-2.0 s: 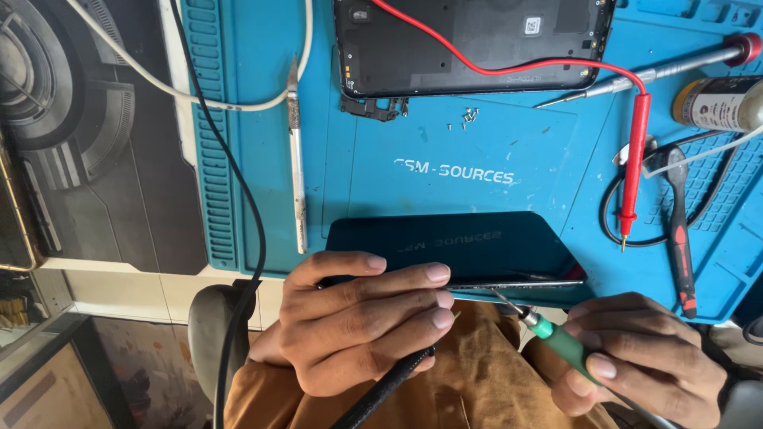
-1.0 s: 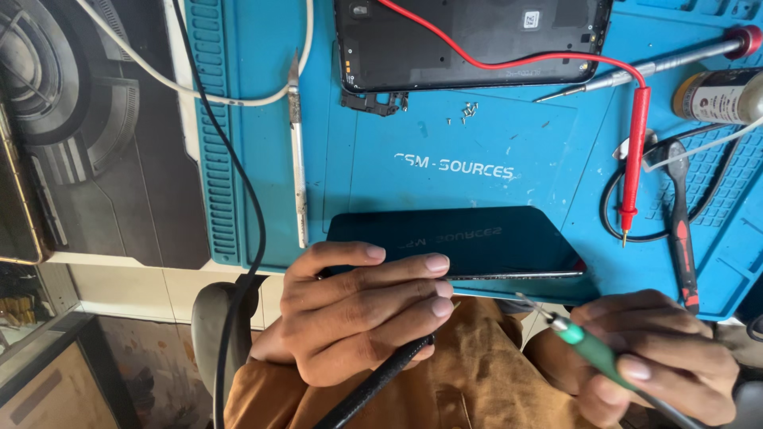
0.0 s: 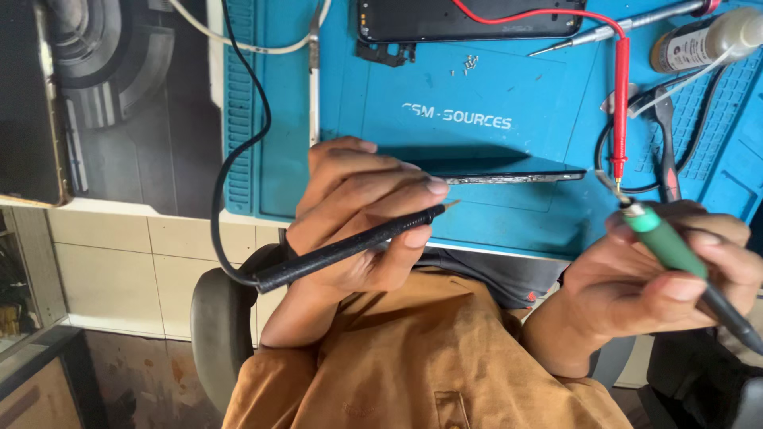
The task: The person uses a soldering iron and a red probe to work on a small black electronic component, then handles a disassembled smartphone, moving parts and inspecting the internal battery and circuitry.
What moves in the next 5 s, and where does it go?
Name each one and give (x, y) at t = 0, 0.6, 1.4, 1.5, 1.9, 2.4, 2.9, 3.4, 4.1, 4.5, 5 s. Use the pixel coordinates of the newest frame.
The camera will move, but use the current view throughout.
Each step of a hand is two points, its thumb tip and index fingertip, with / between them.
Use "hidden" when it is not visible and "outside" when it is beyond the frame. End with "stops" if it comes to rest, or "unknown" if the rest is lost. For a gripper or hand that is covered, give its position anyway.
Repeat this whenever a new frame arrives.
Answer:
black multimeter probe: (352, 247) (384, 265) (380, 266) (379, 267) (381, 267) (381, 268) (376, 264) stops
green-grip soldering iron: (668, 247) (570, 251) (568, 276) (568, 275) (563, 269) (557, 263) (559, 279) (558, 275) (560, 281) (556, 270) (561, 275)
left hand: (437, 220)/(438, 189) (456, 228)/(450, 199) (458, 227)/(447, 192) (457, 229)/(446, 194) (459, 229)/(447, 195) (459, 229)/(447, 195) (453, 222)/(443, 192) stops
right hand: (687, 291)/(704, 245) (591, 279)/(616, 252) (585, 289)/(617, 278) (575, 285)/(599, 274) (577, 277)/(610, 270) (570, 269)/(597, 267) (569, 263)/(600, 275) (559, 282)/(585, 275) (563, 289)/(589, 280) (533, 268)/(568, 255) (566, 286)/(599, 278)

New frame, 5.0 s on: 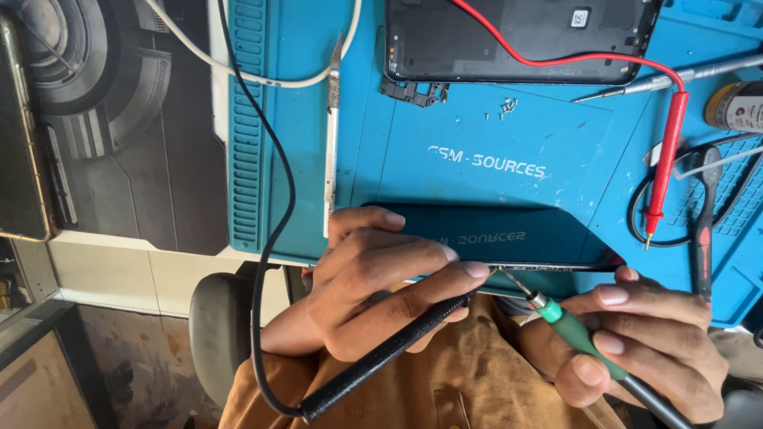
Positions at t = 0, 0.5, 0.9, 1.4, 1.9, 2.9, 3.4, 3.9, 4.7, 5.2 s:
right hand: (585, 354)/(618, 342) (578, 352)/(612, 342) (570, 347)/(600, 340) (572, 345)/(608, 334) (609, 373)/(636, 352) (594, 317)/(630, 321) (601, 365)/(625, 343) (592, 356)/(612, 339) (587, 354)/(613, 343) (589, 357)/(618, 345)

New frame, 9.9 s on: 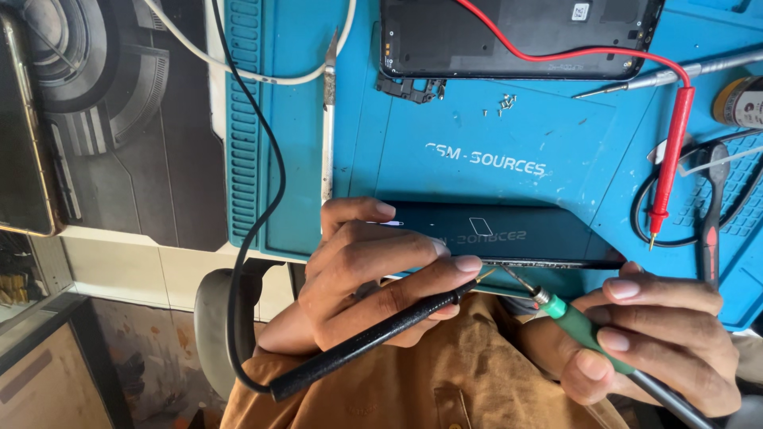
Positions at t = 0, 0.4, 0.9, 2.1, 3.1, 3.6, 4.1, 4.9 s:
right hand: (596, 343)/(615, 332) (582, 349)/(622, 336) (587, 348)/(626, 337) (596, 345)/(630, 340) (594, 347)/(632, 342) (580, 343)/(616, 331) (598, 345)/(625, 340) (608, 327)/(632, 333)

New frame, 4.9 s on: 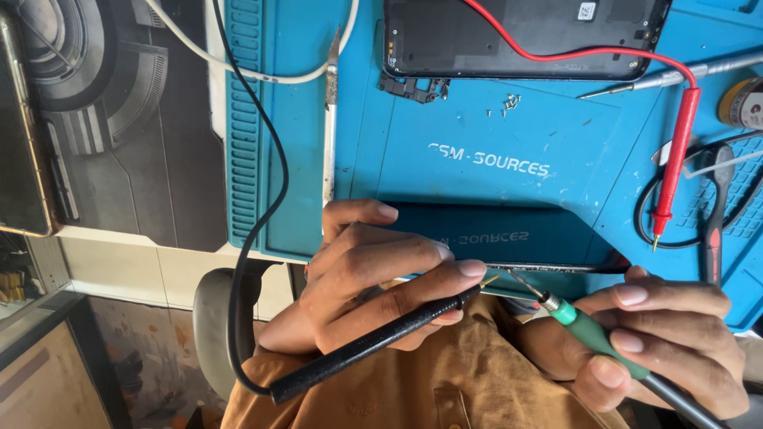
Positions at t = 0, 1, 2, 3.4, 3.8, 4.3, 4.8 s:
black smartphone with glossy screen: (486, 237) (485, 245) (481, 239) (476, 271) (464, 264) (462, 258) (469, 263)
black multimeter probe: (378, 338) (377, 326) (379, 322) (374, 290) (393, 271) (391, 276) (374, 282)
green-grip soldering iron: (594, 337) (633, 342) (590, 328) hidden hidden hidden hidden
black and red cleaning brush: (714, 230) (714, 230) (714, 230) (714, 230) (714, 230) (714, 230) (693, 214)
left hand: (471, 301)/(466, 272) (470, 296)/(471, 270) (474, 294)/(471, 271) (449, 296)/(454, 274) (448, 290)/(457, 270) (439, 292)/(447, 278) (440, 294)/(452, 271)
right hand: (611, 330)/(635, 337) (673, 382)/(684, 340) (600, 363)/(638, 343) outside outside outside (692, 233)/(727, 231)

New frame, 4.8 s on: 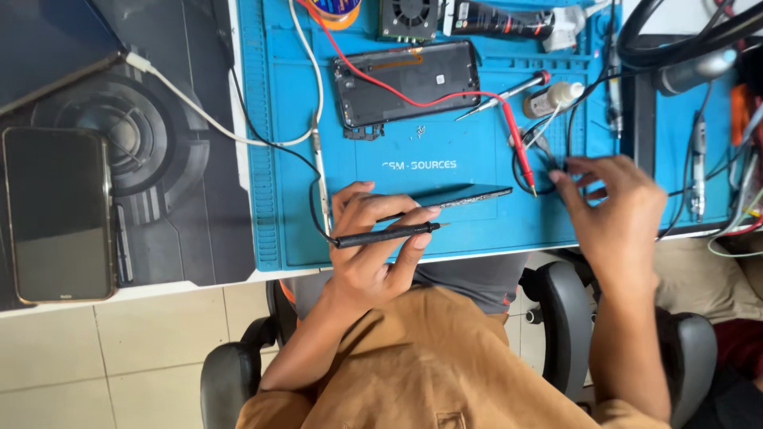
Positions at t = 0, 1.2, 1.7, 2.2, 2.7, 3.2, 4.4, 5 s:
black smartphone with glossy screen: (439, 199) (450, 189) (437, 197) (430, 191) (439, 176) (442, 176) stops
black multimeter probe: (386, 235) (386, 228) (381, 224) (378, 226) (377, 231) (377, 232) (372, 231) (369, 232)
black and red cleaning brush: (560, 168) (498, 254) (493, 253) (489, 251) stops
right hand: (560, 172)/(575, 164) (493, 251)/(489, 218) unknown

